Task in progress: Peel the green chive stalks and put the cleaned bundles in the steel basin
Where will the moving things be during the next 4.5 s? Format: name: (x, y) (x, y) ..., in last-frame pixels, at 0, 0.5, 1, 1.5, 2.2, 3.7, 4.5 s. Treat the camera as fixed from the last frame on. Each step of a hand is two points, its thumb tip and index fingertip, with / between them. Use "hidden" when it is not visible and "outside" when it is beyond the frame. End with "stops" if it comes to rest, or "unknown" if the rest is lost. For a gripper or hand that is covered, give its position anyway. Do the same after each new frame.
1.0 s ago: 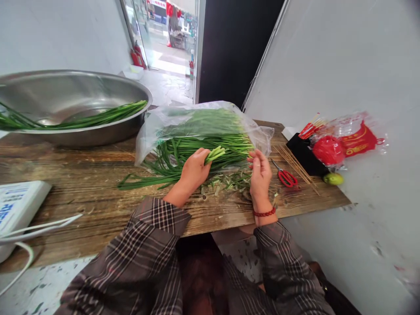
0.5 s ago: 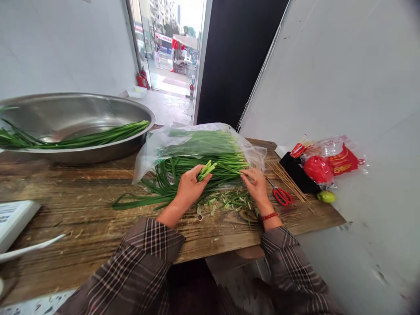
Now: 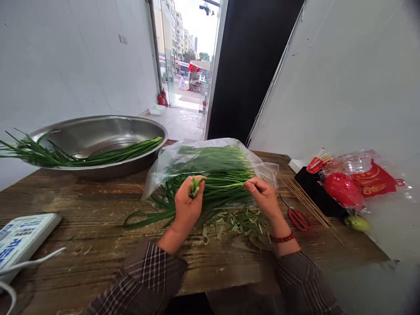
bunch of green chives: (175, 208) (182, 210) (188, 208) stops
left hand: (203, 184)/(207, 182) (214, 207)/(226, 194) (224, 196)/(221, 205) (224, 201)/(221, 209) (220, 206)/(219, 211) (217, 209)/(224, 207) (221, 204)/(223, 206)
right hand: (246, 185)/(243, 190) (234, 193)/(233, 203) (246, 187)/(239, 200) (230, 198)/(229, 199) (238, 195)/(236, 195) (233, 195)/(232, 198) (232, 200)/(230, 197)

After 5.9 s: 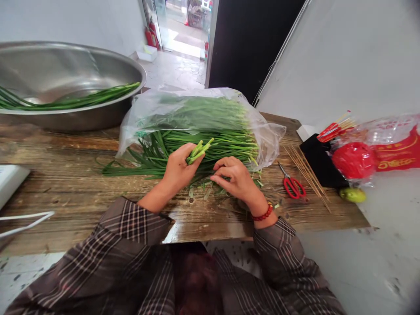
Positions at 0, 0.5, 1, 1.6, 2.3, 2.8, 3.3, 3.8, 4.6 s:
bunch of green chives: (164, 171) (163, 169) (161, 169) (173, 166) (173, 171) (175, 171) (175, 171) (177, 172) (173, 171)
left hand: (203, 154)/(199, 161) (204, 156)/(203, 159) (203, 156)/(204, 154) (217, 154)/(223, 149) (216, 157)/(210, 166) (218, 161)/(214, 165) (218, 162)/(217, 166) (219, 164)/(216, 169) (217, 162)/(216, 164)
right hand: (211, 179)/(210, 178) (239, 156)/(232, 147) (253, 149)/(252, 149) (238, 156)/(232, 154) (251, 147)/(243, 157) (234, 155)/(233, 157) (225, 159)/(231, 147) (226, 165)/(231, 150) (249, 153)/(247, 153)

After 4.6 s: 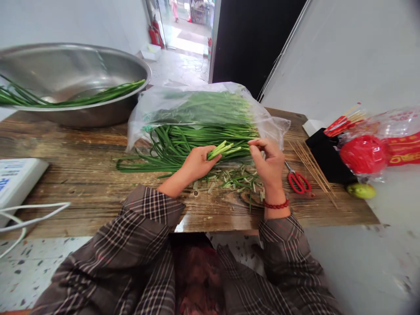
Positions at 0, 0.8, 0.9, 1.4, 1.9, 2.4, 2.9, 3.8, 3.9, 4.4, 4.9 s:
bunch of green chives: (178, 164) (183, 163) (183, 163) (181, 163) (180, 163) (179, 163) (174, 162) (170, 163) (170, 163) (180, 165) (182, 165)
left hand: (221, 156)/(220, 158) (217, 162)/(222, 162) (218, 159)/(220, 161) (221, 153)/(217, 158) (220, 153)/(217, 158) (218, 158)/(220, 156) (213, 142)/(210, 149) (209, 137)/(207, 141) (209, 138)/(208, 140) (224, 159)/(224, 159) (222, 160)/(219, 164)
right hand: (253, 146)/(250, 146) (240, 147)/(236, 152) (251, 143)/(246, 149) (243, 148)/(243, 144) (246, 148)/(241, 146) (231, 158)/(222, 143) (256, 145)/(253, 145) (245, 149)/(243, 148) (245, 149)/(242, 149) (239, 152)/(238, 150) (230, 158)/(236, 140)

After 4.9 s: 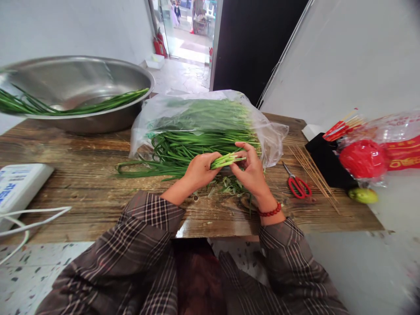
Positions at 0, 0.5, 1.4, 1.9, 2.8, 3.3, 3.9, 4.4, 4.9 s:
bunch of green chives: (182, 170) (184, 170) (179, 169) (178, 169) (180, 169) (181, 170) (189, 173) (194, 169) (281, 136)
left hand: (222, 165)/(219, 169) (222, 166)/(220, 169) (218, 165)/(221, 164) (219, 159)/(216, 164) (217, 166)/(222, 163) (215, 167)/(222, 160) (226, 164)/(230, 141) (219, 160)/(226, 141) (188, 144)/(196, 140)
right hand: (230, 163)/(235, 145) (233, 166)/(234, 150) (235, 158)/(233, 161) (257, 147)/(252, 156) (244, 168)/(241, 138) (227, 178)/(234, 141) (228, 162)/(221, 146) (237, 146)/(227, 150) outside

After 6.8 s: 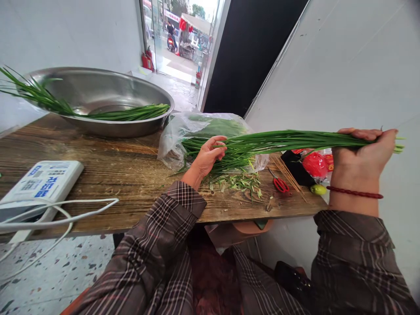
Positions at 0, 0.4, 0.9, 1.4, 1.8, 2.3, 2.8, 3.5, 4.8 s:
bunch of green chives: (302, 140) (301, 139) (301, 138) (301, 136) (300, 134) stops
left hand: (225, 151)/(225, 140) (214, 140)/(217, 140) (221, 144)/(219, 149) (227, 147)/(227, 147) (225, 149)/(223, 140) (232, 150)/(229, 153) (220, 148)/(219, 154) (231, 153)/(226, 151) (225, 148)/(224, 146)

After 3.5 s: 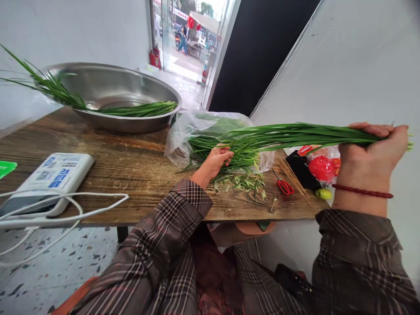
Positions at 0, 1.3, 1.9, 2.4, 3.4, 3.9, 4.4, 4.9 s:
left hand: (236, 153)/(231, 150) (231, 147)/(230, 145) (226, 140)/(227, 144) (219, 144)/(218, 150) (225, 146)/(225, 152) (240, 157)/(236, 161) (230, 146)/(227, 150) (235, 149)/(231, 151)
right hand: (401, 123)/(392, 135) (399, 122)/(387, 133) (398, 127)/(387, 137) (403, 128)/(390, 138) (411, 132)/(398, 140) unknown

